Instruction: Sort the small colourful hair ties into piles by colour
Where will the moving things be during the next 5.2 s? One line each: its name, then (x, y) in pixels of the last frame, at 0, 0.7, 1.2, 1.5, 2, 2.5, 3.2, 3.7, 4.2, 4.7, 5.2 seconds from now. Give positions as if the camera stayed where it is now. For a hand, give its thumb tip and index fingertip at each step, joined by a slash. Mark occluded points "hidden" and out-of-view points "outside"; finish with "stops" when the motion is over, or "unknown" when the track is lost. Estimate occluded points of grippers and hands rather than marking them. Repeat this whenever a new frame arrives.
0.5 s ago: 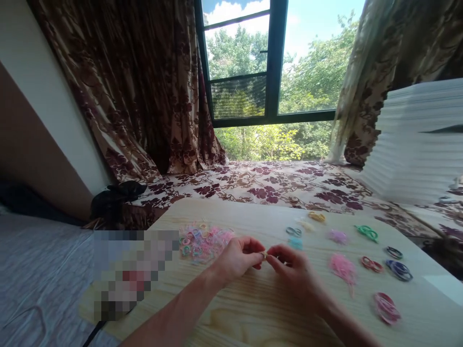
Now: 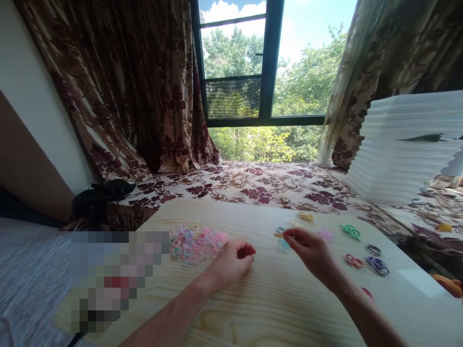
yellow hair tie: (281, 234) (314, 216) hidden hidden hidden hidden hidden hidden hidden hidden hidden
tiny pink elastic band: hidden hidden hidden hidden hidden (262, 259) (335, 254) (333, 259) (334, 259) hidden hidden
left hand: (253, 257)/(256, 254) (253, 257)/(256, 256) (253, 257)/(256, 255) (252, 254)/(255, 254) (254, 254)/(256, 255) (261, 263)/(260, 274) (258, 257)/(257, 266) (258, 257)/(258, 266) (259, 258)/(258, 267) (242, 234)/(241, 241) (235, 230)/(234, 237)
right hand: (286, 234)/(283, 236) (322, 216)/(318, 215) (299, 224)/(293, 225) (271, 277)/(263, 278) (267, 278)/(271, 290) (267, 260)/(264, 266) (337, 253)/(338, 261) (337, 260)/(338, 268) (332, 256)/(339, 267) (287, 252)/(290, 266) (345, 252)/(343, 257)

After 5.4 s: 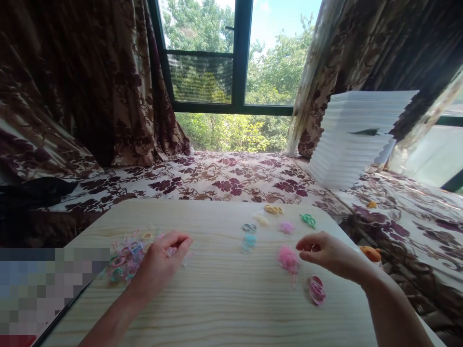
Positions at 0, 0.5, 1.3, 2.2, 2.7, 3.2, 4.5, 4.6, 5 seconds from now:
tiny lilac elastic band: hidden (296, 251) (296, 229) hidden hidden hidden hidden hidden hidden
tiny pale yellow elastic band: hidden hidden hidden hidden hidden (213, 261) (267, 216) (267, 216) hidden
left hand: (191, 239)/(192, 244) (190, 239)/(192, 245) (192, 241)/(193, 247) (179, 255)/(188, 254) (185, 248)/(191, 254) (211, 264)/(214, 260) (209, 266)/(214, 264) (209, 266)/(214, 264) (208, 260)/(213, 256)
right hand: (300, 253)/(297, 254) (299, 248)/(300, 256) (300, 229)/(297, 227) (230, 266)/(227, 273) (230, 266)/(227, 273) (218, 266)/(215, 262) (269, 213)/(268, 214) (268, 213)/(267, 214) (265, 215)/(263, 215)

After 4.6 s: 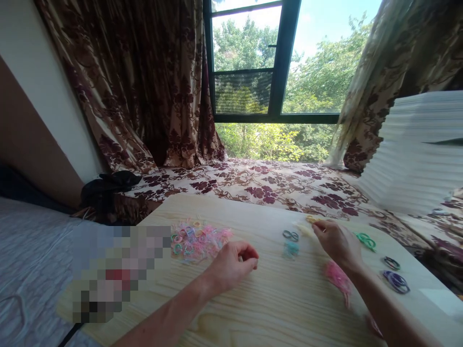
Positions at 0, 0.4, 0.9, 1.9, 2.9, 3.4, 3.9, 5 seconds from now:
tiny turquoise elastic band: hidden hidden (264, 257) (261, 255) (298, 244) (297, 248) hidden hidden
left hand: (255, 261)/(258, 261) (254, 255)/(257, 253) (260, 260)/(262, 258) (262, 264)/(262, 256) (241, 238)/(242, 230) (230, 230)/(233, 231) (220, 227)/(223, 228) (226, 245)/(229, 248)
right hand: (313, 223)/(311, 225) (311, 224)/(307, 225) (269, 259)/(263, 261) (268, 265)/(258, 255) (301, 242)/(296, 244) (301, 246)/(294, 244) (286, 253)/(279, 251) (283, 256)/(271, 251)

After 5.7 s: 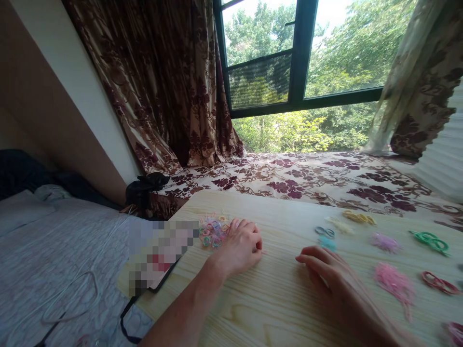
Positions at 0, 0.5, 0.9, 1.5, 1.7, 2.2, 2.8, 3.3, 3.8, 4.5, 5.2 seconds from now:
tiny pink elastic band: (262, 254) (268, 256) (289, 268) (293, 272) (296, 274) (292, 267) (294, 268) (294, 269) (295, 268) (363, 253) (399, 262)
left hand: (257, 247)/(260, 252) (266, 247)/(268, 253) (286, 264)/(290, 267) (290, 272)/(293, 264) (298, 279)/(293, 277) (292, 266)/(289, 274) (291, 267)/(289, 276) (291, 266)/(291, 274) (290, 266)/(293, 273) (277, 248)/(282, 254) (260, 229)/(263, 233)
right hand: (308, 264)/(294, 262) (305, 263)/(290, 257) (298, 264)/(290, 261) (299, 261)/(297, 269) (300, 262)/(297, 267) (304, 262)/(298, 266) (301, 267)/(295, 265) (303, 271)/(298, 276) (302, 267)/(299, 278) (364, 251)/(364, 260) (400, 256)/(397, 267)

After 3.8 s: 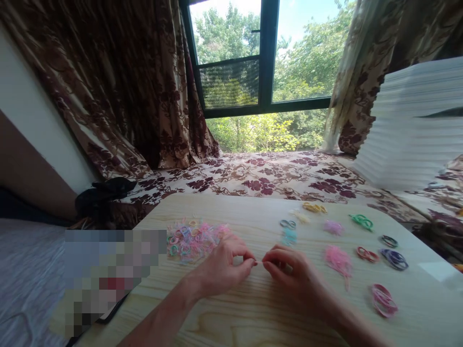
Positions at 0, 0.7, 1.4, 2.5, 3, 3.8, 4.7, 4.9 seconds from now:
tiny pink elastic band: (260, 262) (314, 239) (339, 241) hidden hidden hidden hidden hidden
left hand: (254, 261)/(256, 268) (243, 246)/(248, 250) (228, 229)/(231, 232) (227, 228)/(228, 226) (228, 225)/(231, 226) (256, 250)/(258, 249) (256, 251)/(259, 253) (252, 244)/(256, 253)
right hand: (264, 260)/(262, 271) (313, 237)/(314, 244) (338, 237)/(337, 246) (259, 263)/(256, 270) (259, 263)/(257, 271) (260, 254)/(257, 252) (260, 255)/(261, 266) (261, 254)/(262, 266)

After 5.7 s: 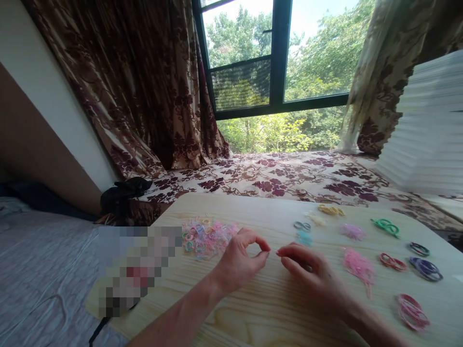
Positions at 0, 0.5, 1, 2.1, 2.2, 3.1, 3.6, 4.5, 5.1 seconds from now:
tiny lilac elastic band: (276, 254) (275, 255) (288, 250) (334, 227) (358, 230) (362, 235) hidden hidden hidden
left hand: (266, 251)/(270, 252) (269, 254)/(274, 258) (261, 247)/(265, 249) (263, 247)/(267, 250) (263, 247)/(268, 252) (261, 243)/(264, 248) (236, 227)/(240, 228) (247, 235)/(251, 240) (263, 243)/(267, 253)
right hand: (281, 255)/(275, 258) (280, 253)/(278, 264) (288, 249)/(287, 256) (338, 228)/(333, 235) (359, 227)/(355, 234) (368, 234)/(363, 240) (334, 230)/(331, 234) (283, 260)/(278, 266) (278, 256)/(273, 257)

